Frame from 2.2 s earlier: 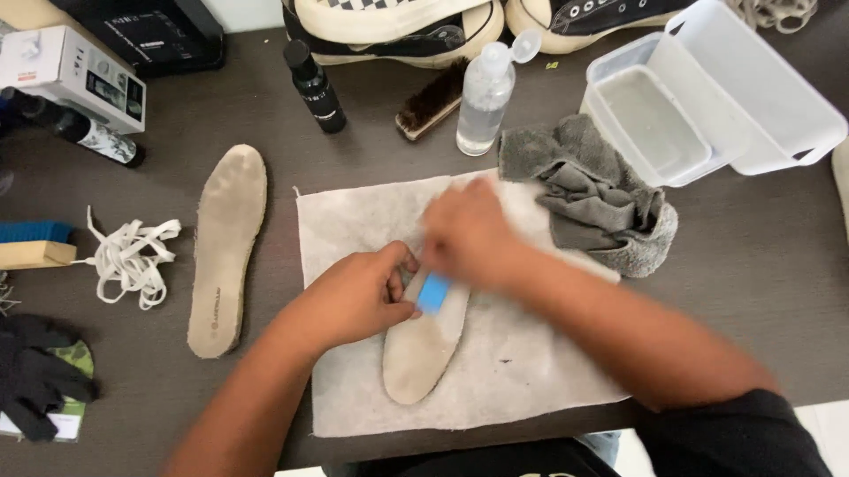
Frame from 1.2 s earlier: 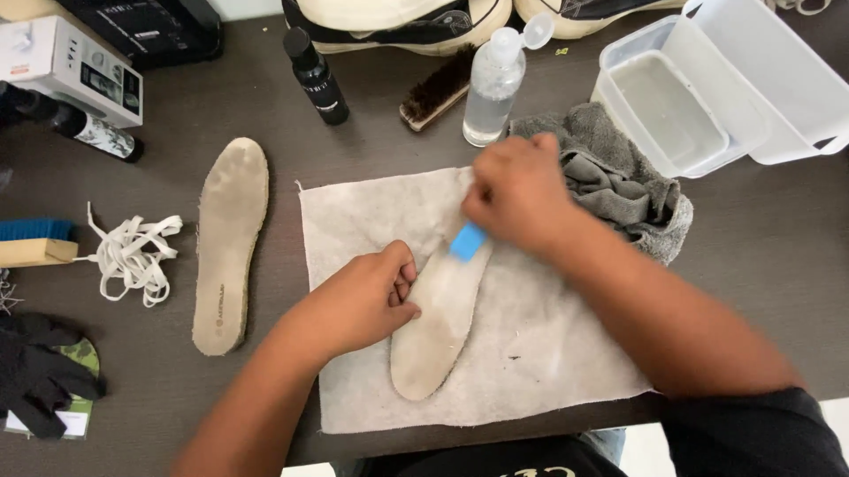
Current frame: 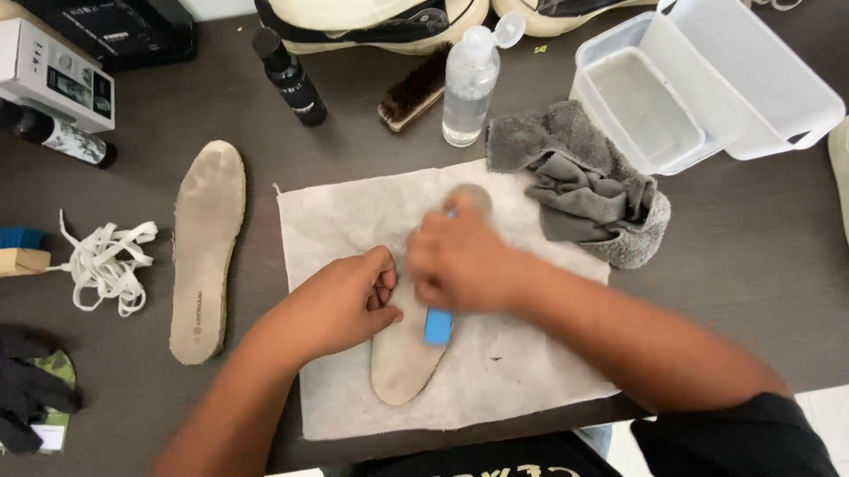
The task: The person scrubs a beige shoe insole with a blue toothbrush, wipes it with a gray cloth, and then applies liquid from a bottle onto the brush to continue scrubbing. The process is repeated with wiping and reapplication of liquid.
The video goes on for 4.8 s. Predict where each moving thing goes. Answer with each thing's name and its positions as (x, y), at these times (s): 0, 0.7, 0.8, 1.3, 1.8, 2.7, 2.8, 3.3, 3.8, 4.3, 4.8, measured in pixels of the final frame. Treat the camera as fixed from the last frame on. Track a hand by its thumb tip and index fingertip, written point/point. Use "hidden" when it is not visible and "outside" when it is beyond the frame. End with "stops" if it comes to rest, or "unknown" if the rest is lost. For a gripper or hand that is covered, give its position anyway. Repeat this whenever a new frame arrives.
blue and red toothbrush-style brush: (439, 314) (443, 334) (452, 296) (451, 240) (421, 285) (447, 227) (415, 278) (442, 234) (428, 247) (423, 259) (454, 219)
beige shoe insole: (421, 314) (414, 314) (425, 300) (426, 294) (425, 305) (428, 291) (425, 301) (425, 293) stops
left hand: (391, 314)/(385, 294) (392, 316)/(387, 293) (392, 315)/(386, 294) (392, 314)/(393, 278) (391, 313)/(397, 270) (391, 315)/(405, 265) (387, 312)/(396, 271) (389, 317)/(402, 266) (389, 316)/(397, 256) (387, 315)/(391, 250) (386, 315)/(390, 249)
right hand: (418, 282)/(429, 279) (419, 301)/(432, 295) (433, 266)/(449, 269) (448, 198)/(465, 200) (407, 249)/(423, 247) (450, 185)/(464, 186) (404, 243)/(416, 238) (443, 192)/(455, 195) (435, 201)/(445, 200) (424, 221)/(434, 224) (458, 178)/(471, 178)

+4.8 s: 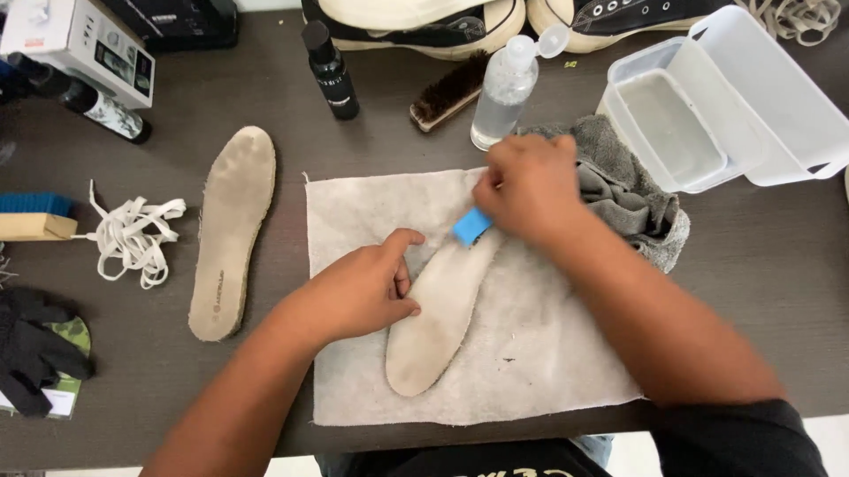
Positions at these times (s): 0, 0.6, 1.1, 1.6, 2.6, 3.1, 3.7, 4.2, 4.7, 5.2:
blue and red toothbrush-style brush: (478, 220) (455, 248) (466, 230) (438, 277) (444, 303) (481, 241) (458, 311) (501, 244) (444, 336) (486, 240)
beige shoe insole: (450, 286) (446, 290) (449, 286) (447, 295) (441, 303) (448, 291) (442, 300) (449, 290) (427, 322) (446, 289)
right hand: (485, 181)/(498, 182) (458, 208)/(468, 215) (471, 188)/(485, 193) (432, 239)/(443, 239) (430, 266)/(443, 263) (478, 204)/(496, 210) (443, 275)/(459, 277) (503, 200)/(520, 207) (427, 291)/(441, 293) (489, 201)/(505, 211)

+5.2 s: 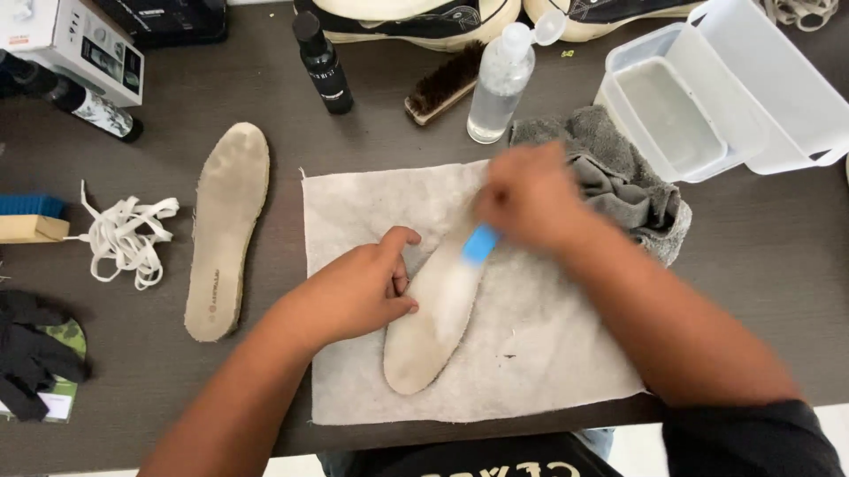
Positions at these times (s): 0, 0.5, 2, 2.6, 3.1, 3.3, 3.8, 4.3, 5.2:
blue and red toothbrush-style brush: (484, 235) (467, 286) (479, 292) (502, 184) (554, 207) (550, 222) (544, 241) stops
gray cloth: (612, 180) (612, 180) (612, 180) (612, 180) (612, 180) (612, 180) (598, 175) (543, 250) (456, 297)
beige shoe insole: (444, 285) (440, 290) (441, 289) (445, 286) (446, 290) (445, 291) (447, 291) (438, 291) (415, 329)
left hand: (405, 305)/(411, 248) (406, 306)/(408, 265) (404, 305)/(407, 270) (406, 296)/(407, 284) (408, 293)/(408, 284) (405, 294)/(407, 286) (408, 295)/(408, 286) (396, 327)/(375, 324) (383, 336)/(366, 314)
right hand: (487, 195)/(504, 204) (456, 248)/(471, 250) (463, 251)/(477, 250) (492, 196)/(504, 186) (577, 240)/(575, 224) (558, 263)/(561, 235) (603, 227)/(588, 178) (567, 318)/(610, 247) (430, 272)/(456, 261)

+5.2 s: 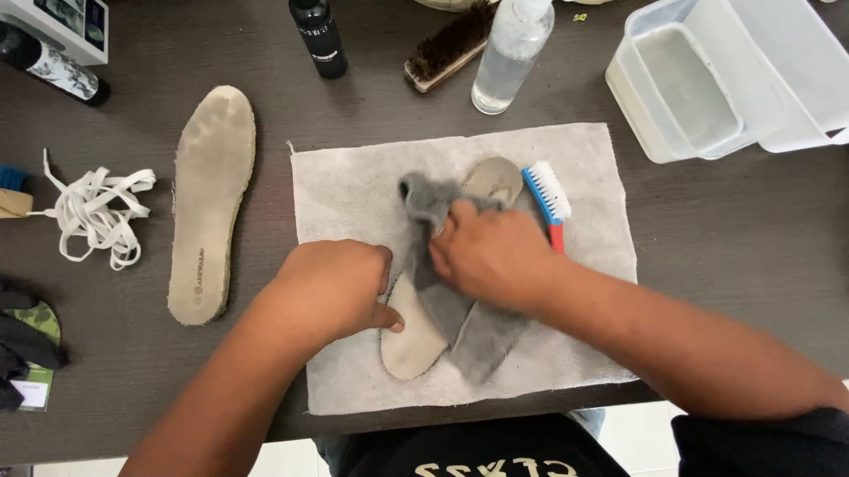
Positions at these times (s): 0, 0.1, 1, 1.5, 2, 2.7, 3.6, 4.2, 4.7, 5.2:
blue and red toothbrush-style brush: (553, 219) (553, 219) (553, 219) (553, 219) (553, 219) (553, 219) (553, 219) (638, 181) (784, 105) (711, 103)
gray cloth: (464, 278) (469, 268) (394, 290) (460, 241) (485, 237) (624, 194) (629, 186) stops
beige shoe insole: (419, 311) (422, 305) (458, 246) (432, 290) (440, 282) (450, 269) (454, 263) (447, 239) (451, 248) (448, 249)
left hand: (386, 318)/(368, 296) (385, 317)/(367, 295) (375, 314)/(361, 304) (387, 341)/(373, 284) (393, 325)/(370, 298) (423, 260)/(412, 240) (421, 255)/(425, 252) (416, 222)/(438, 201) (428, 231)/(450, 209) (423, 233)/(446, 210)
right hand: (434, 252)/(461, 240) (439, 236)/(467, 230) (401, 356)/(427, 335) (440, 229)/(465, 222) (490, 215)/(537, 225) (618, 154)/(663, 172) (567, 234)/(592, 218) (635, 202)/(654, 180) (802, 131)/(823, 124) (732, 122)/(747, 115)

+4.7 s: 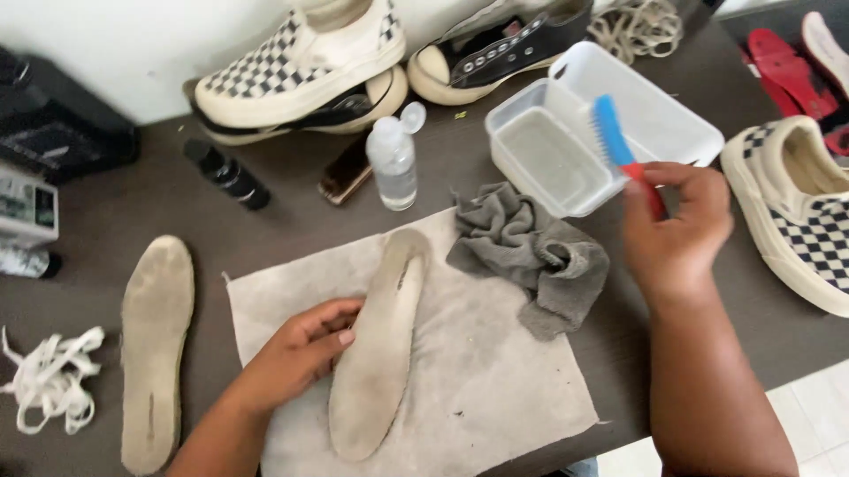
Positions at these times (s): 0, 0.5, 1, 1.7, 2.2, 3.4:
blue and red toothbrush-style brush: (627, 162) (579, 167) (575, 181) (566, 175) (589, 153) (591, 169)
right hand: (641, 184)/(652, 178) (592, 183)/(600, 176) (588, 190)/(588, 194) (575, 182)/(579, 186) (600, 170)/(607, 171) (586, 195)/(602, 174)

